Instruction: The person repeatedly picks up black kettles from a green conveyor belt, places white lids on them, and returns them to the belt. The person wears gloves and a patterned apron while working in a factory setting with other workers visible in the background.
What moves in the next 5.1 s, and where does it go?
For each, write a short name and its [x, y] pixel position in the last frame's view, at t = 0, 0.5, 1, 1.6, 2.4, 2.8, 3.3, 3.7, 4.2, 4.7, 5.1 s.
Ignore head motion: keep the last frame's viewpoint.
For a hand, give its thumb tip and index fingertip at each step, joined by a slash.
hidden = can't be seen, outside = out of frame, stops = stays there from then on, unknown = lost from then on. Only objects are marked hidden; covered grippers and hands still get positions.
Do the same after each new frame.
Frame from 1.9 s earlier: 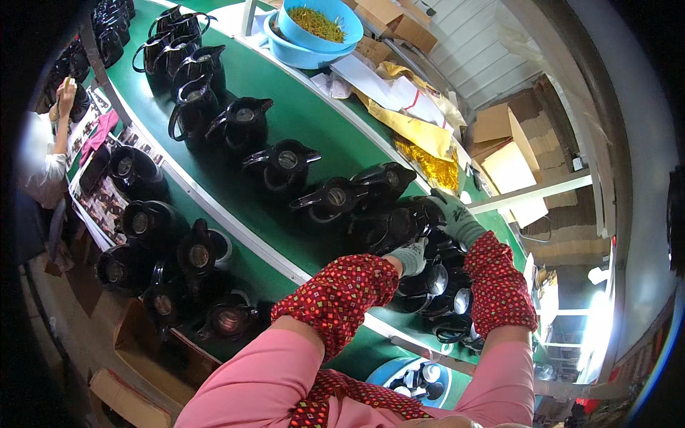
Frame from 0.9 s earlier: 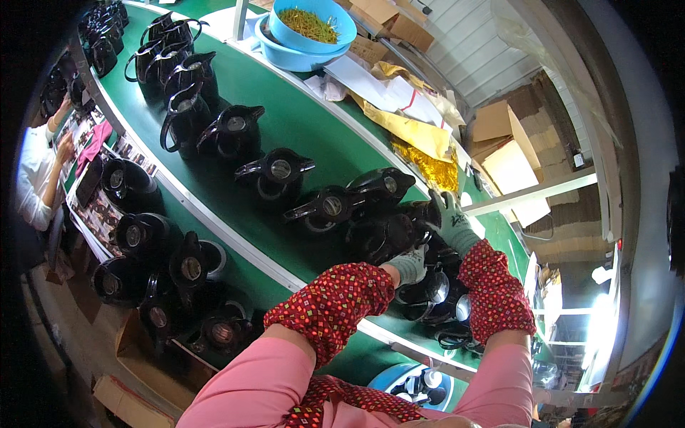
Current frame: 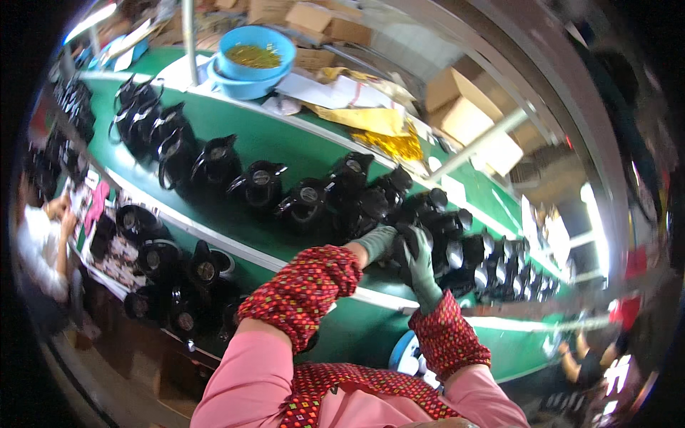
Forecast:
black kettle: [396, 257] [419, 259] stops
black kettle: [349, 174] [349, 174] [349, 174] [389, 159] [357, 341] [353, 342] [366, 342] [368, 343] stops
black and white kettle lid: [412, 240] [435, 249] stops
black and white kettle lid: hidden [454, 337] [449, 338] [415, 382] [420, 376] [391, 355] [395, 352] [400, 351] stops
left hand: [405, 254]/[406, 248] [336, 274]/[337, 265] [351, 185]/[339, 158] [378, 163]/[366, 147] [341, 354]/[334, 338] [348, 359]/[348, 323] [366, 364]/[375, 327] [370, 362]/[385, 329] [370, 365]/[382, 326] [374, 357]/[384, 322] [375, 364]/[380, 325]
right hand: [403, 243]/[412, 227] [445, 337]/[459, 331] [441, 338]/[462, 331] [414, 390]/[415, 368] [407, 382]/[428, 363] [384, 368]/[403, 339] [399, 368]/[393, 345] [405, 366]/[394, 351] [399, 366]/[404, 337] [410, 356]/[391, 350] [403, 363]/[412, 324]

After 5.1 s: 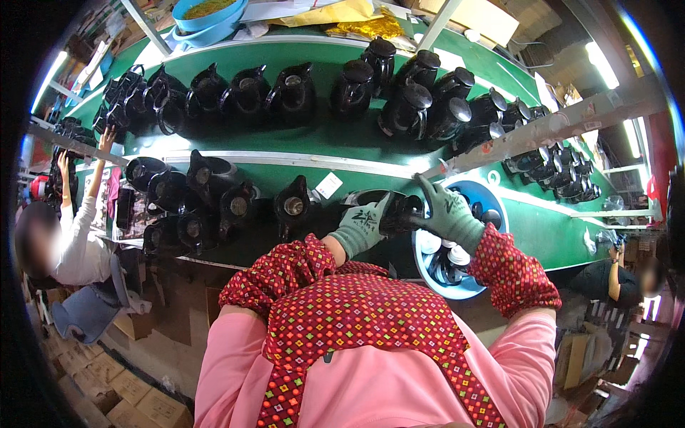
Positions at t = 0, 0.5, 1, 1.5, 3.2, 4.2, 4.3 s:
black kettle: [383, 212] [377, 208] [385, 200] [390, 202] [346, 37] [350, 56] [350, 56]
black kettle: [292, 94] [292, 94] [292, 94] [292, 94] hidden [312, 89] [308, 91]
black and white kettle lid: [412, 211] [404, 204] [400, 197] [409, 188] [350, 17] [356, 35] [356, 35]
black and white kettle lid: hidden hidden hidden hidden [468, 243] [460, 220] [456, 216]
left hand: [390, 236]/[386, 191] [380, 229]/[381, 184] [379, 215]/[372, 180] [396, 216]/[387, 193] [349, 49]/[338, 45] [294, 112]/[280, 86] [296, 110]/[279, 84]
right hand: [417, 228]/[418, 182] [417, 231]/[401, 195] [407, 219]/[391, 184] [398, 183]/[406, 164] [458, 241]/[462, 234] [446, 210]/[460, 209] [444, 209]/[459, 211]

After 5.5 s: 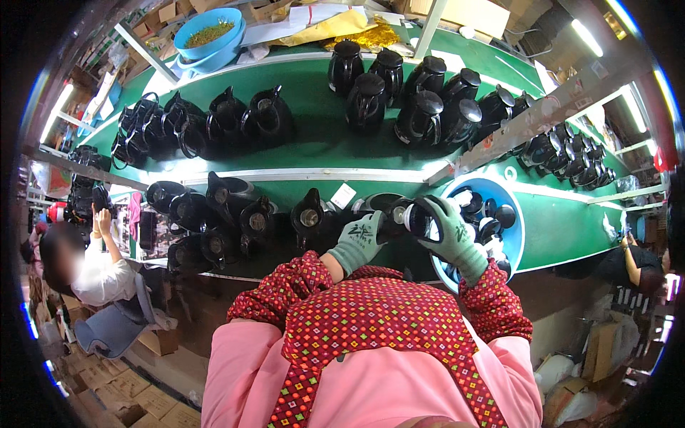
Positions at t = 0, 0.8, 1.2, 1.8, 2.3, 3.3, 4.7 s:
black kettle: [387, 216] [392, 215] [393, 215] [392, 211] [394, 211] [363, 163] [324, 105]
black kettle: [268, 118] [268, 118] [268, 118] [268, 118] [268, 118] [268, 118] [288, 136]
black and white kettle lid: [418, 219] [425, 216] [423, 215] [418, 208] [414, 201] [366, 140] [322, 88]
left hand: [387, 239]/[380, 218] [406, 237]/[399, 218] [406, 237]/[399, 216] [396, 228]/[391, 205] [404, 228]/[409, 205] [364, 182]/[349, 164] [283, 134]/[270, 127]
right hand: [422, 238]/[424, 199] [431, 239]/[435, 185] [430, 236]/[426, 190] [423, 229]/[412, 191] [420, 215]/[408, 187] [434, 211]/[437, 199] [462, 234]/[487, 218]

